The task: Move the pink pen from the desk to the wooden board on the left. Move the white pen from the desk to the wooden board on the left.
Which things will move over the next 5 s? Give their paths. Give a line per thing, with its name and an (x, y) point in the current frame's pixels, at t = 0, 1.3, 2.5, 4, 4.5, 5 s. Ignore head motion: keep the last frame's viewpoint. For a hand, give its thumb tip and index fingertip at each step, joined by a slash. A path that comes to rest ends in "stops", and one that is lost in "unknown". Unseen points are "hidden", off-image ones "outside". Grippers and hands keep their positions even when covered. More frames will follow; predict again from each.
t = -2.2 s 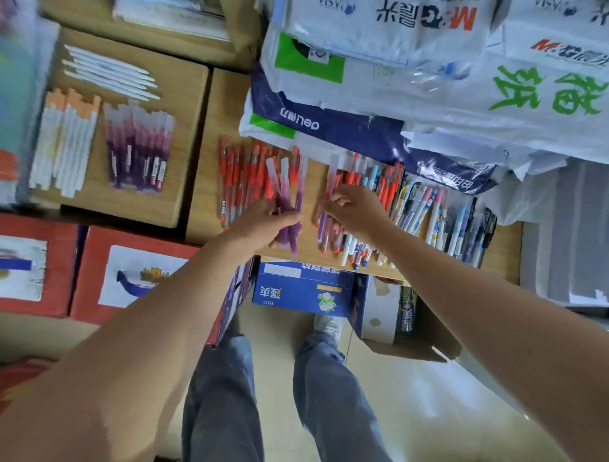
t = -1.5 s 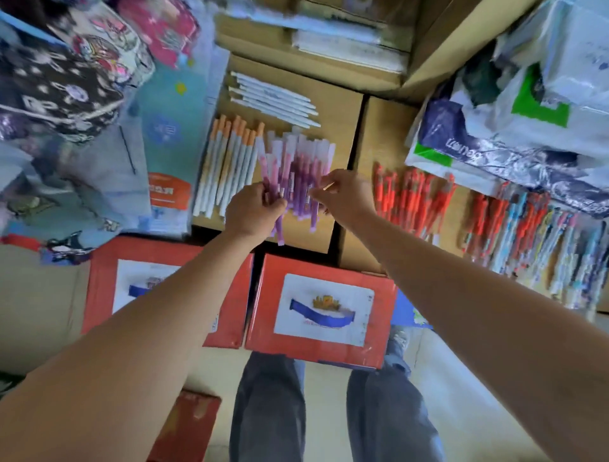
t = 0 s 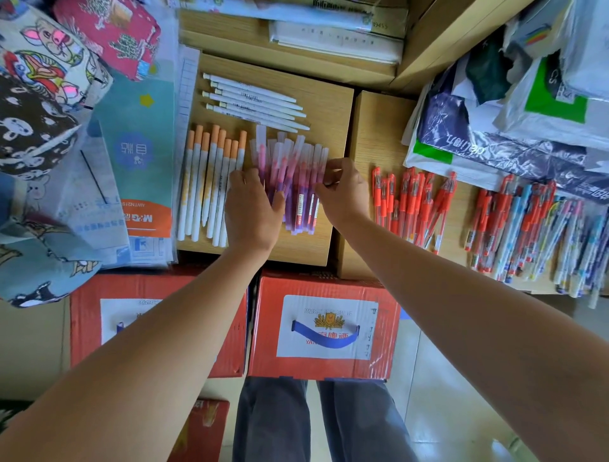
small bunch of red pens: (486, 225) (486, 225) (486, 225) (486, 225) (477, 229) (458, 219)
left hand: (278, 184)/(259, 172) (258, 193)/(250, 183) (440, 256)/(441, 230) (476, 248)/(509, 224) (474, 245)/(484, 227) (467, 236)/(472, 228)
right hand: (318, 184)/(327, 168) (324, 186)/(332, 178) (476, 234)/(483, 219) (514, 238)/(508, 229) (504, 239)/(508, 232) (503, 228)/(502, 222)

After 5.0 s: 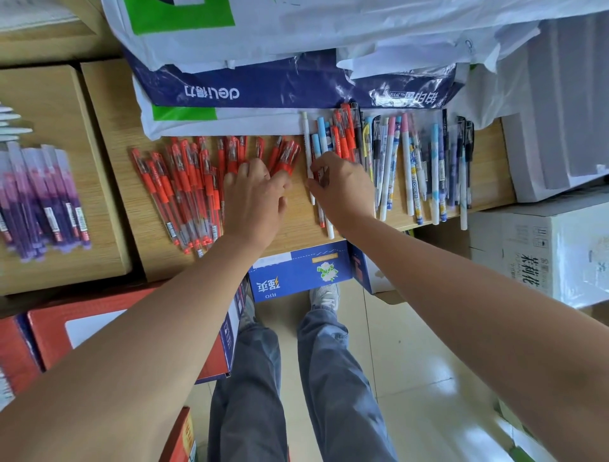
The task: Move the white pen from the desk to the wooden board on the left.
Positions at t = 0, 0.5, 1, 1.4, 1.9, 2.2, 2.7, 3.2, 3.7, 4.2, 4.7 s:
slim white pen: (308, 158) (308, 158) (308, 158) (308, 158) (313, 176) (247, 157) (0, 160) outside outside hidden hidden
left hand: (278, 195)/(281, 184) (302, 181)/(295, 174) (318, 175)/(305, 178) (317, 176)/(301, 192) (315, 202)/(312, 194) (213, 209)/(221, 201) outside outside outside (178, 206)/(195, 196) (318, 216)/(326, 193)
right hand: (313, 174)/(315, 167) (328, 183)/(336, 177) (345, 180)/(346, 172) (346, 178)/(346, 172) (310, 172)/(314, 180) (247, 164)/(244, 175) (37, 169)/(26, 155) outside outside (236, 176)/(232, 170) (353, 188)/(355, 185)

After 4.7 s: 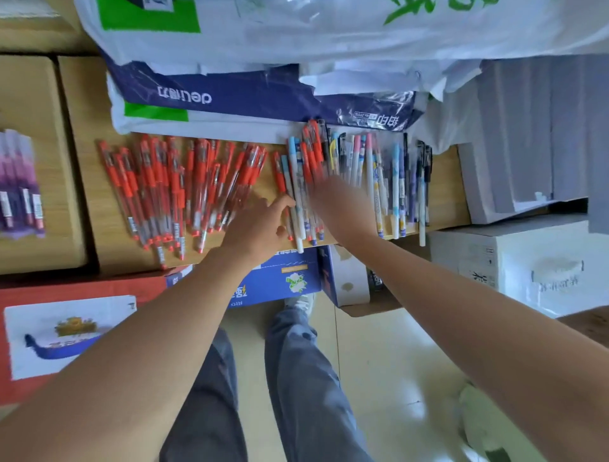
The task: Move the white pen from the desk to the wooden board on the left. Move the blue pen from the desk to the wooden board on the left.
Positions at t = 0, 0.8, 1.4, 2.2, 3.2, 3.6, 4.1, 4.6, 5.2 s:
bunch of light blue and white pens: (294, 194) (294, 194) (290, 195) (290, 192) (305, 184) (268, 186) (188, 198) (100, 193) (126, 160)
large bunch of red pens: (160, 194) (160, 194) (160, 194) (160, 194) (160, 194) (160, 194) (160, 194) (160, 194) (173, 187)
left hand: (282, 222)/(292, 201) (304, 195)/(285, 197) (294, 197)/(283, 213) (293, 190)/(289, 195) (311, 186)/(314, 187) (275, 180)/(280, 182) (197, 187)/(209, 195) (96, 184)/(120, 196) (106, 182)/(123, 179)
right hand: (317, 197)/(320, 194) (330, 189)/(332, 190) (328, 188)/(328, 188) (350, 190)/(348, 191) (324, 183)/(327, 184) (277, 187)/(282, 186) (196, 217)/(203, 210) (104, 206)/(120, 202) (126, 174)/(142, 175)

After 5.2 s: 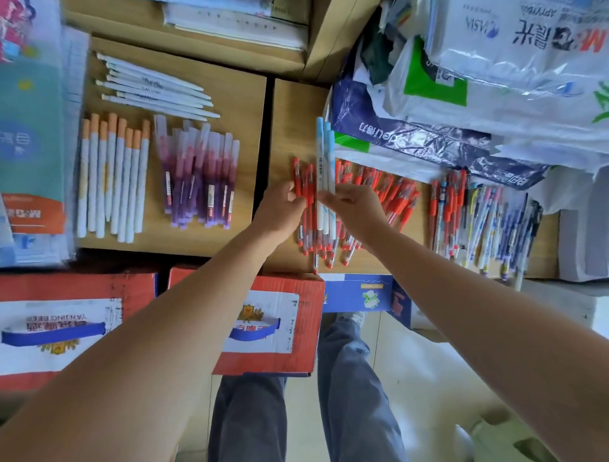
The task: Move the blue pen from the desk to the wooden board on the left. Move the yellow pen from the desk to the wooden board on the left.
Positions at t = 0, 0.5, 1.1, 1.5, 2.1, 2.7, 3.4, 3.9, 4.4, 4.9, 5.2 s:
bunch of light blue and white pens: (325, 179) (370, 186) (326, 200) (305, 219) (295, 203) stops
large bunch of red pens: (341, 205) (385, 216) (389, 211) stops
left hand: (306, 195)/(311, 193) (354, 214)/(370, 209) (312, 200)/(318, 204) (295, 213)/(297, 213) (294, 216)/(285, 189) (308, 210)/(301, 191) (403, 230)/(410, 217) (409, 233)/(422, 216) (433, 211)/(436, 189) (443, 208)/(434, 177) (443, 207)/(433, 178)
right hand: (320, 190)/(320, 191) (369, 194)/(366, 196) (322, 211)/(323, 208) (296, 232)/(306, 227) (309, 225)/(309, 217) (381, 223)/(376, 219) (447, 226)/(462, 223) (444, 225)/(453, 225) (450, 224)/(448, 221) (457, 232)/(463, 225) (457, 232)/(465, 224)

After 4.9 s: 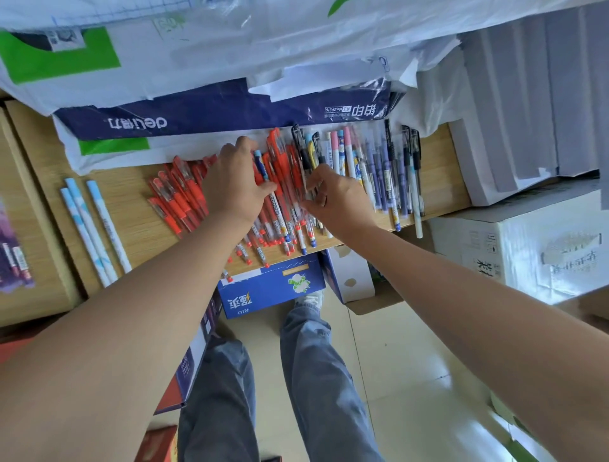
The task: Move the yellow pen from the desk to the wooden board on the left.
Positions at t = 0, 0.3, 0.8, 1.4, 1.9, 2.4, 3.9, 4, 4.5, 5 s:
bunch of blue and yellow patterned pens: (272, 195) (272, 192) (274, 189) (301, 199) (312, 192) (308, 208) (361, 207) (361, 207) (431, 187) (406, 171)
left hand: (277, 177)/(252, 145) (276, 176)/(249, 147) (287, 146)/(289, 144) (317, 172)/(323, 162) (314, 163)/(317, 168) (312, 178)/(316, 186) (355, 183)/(354, 183) (354, 183)/(354, 183) (400, 194)/(401, 175) (350, 184)/(354, 172)
right hand: (308, 199)/(312, 188) (309, 198)/(315, 186) (346, 186)/(355, 186) (365, 183)/(368, 183) (342, 190)/(352, 188) (347, 201)/(358, 204) (362, 229)/(369, 231) (357, 224)/(362, 225) (418, 194)/(411, 210) (395, 182)/(388, 191)

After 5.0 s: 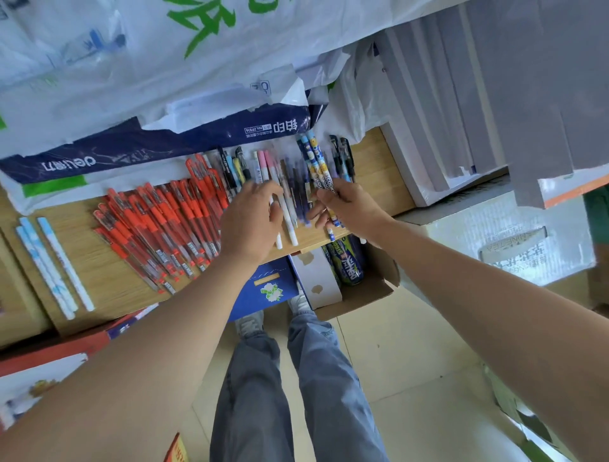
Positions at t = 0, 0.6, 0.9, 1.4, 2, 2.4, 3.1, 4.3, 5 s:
bunch of light blue and white pens: (54, 267) (54, 267) (54, 267) (54, 267) (54, 267) (54, 267) (42, 264) (42, 274) (42, 274)
bunch of blue and yellow patterned pens: (321, 183) (245, 181) (268, 177) (228, 217) (97, 288) (74, 280) (79, 259) stops
left hand: (274, 199)/(279, 187) (223, 212)/(219, 203) (217, 219)/(215, 215) (220, 197)/(225, 218) (100, 266)/(101, 284) (48, 307)/(33, 297) (59, 279)/(29, 272) (53, 275)/(22, 272) (128, 249)/(88, 228)
right hand: (320, 192)/(315, 202) (247, 194)/(242, 209) (266, 186)/(262, 200) (231, 228)/(232, 244) (95, 285)/(124, 307) (78, 284)/(89, 297) (91, 276)/(101, 264) (77, 269)/(87, 263) (223, 209)/(242, 197)

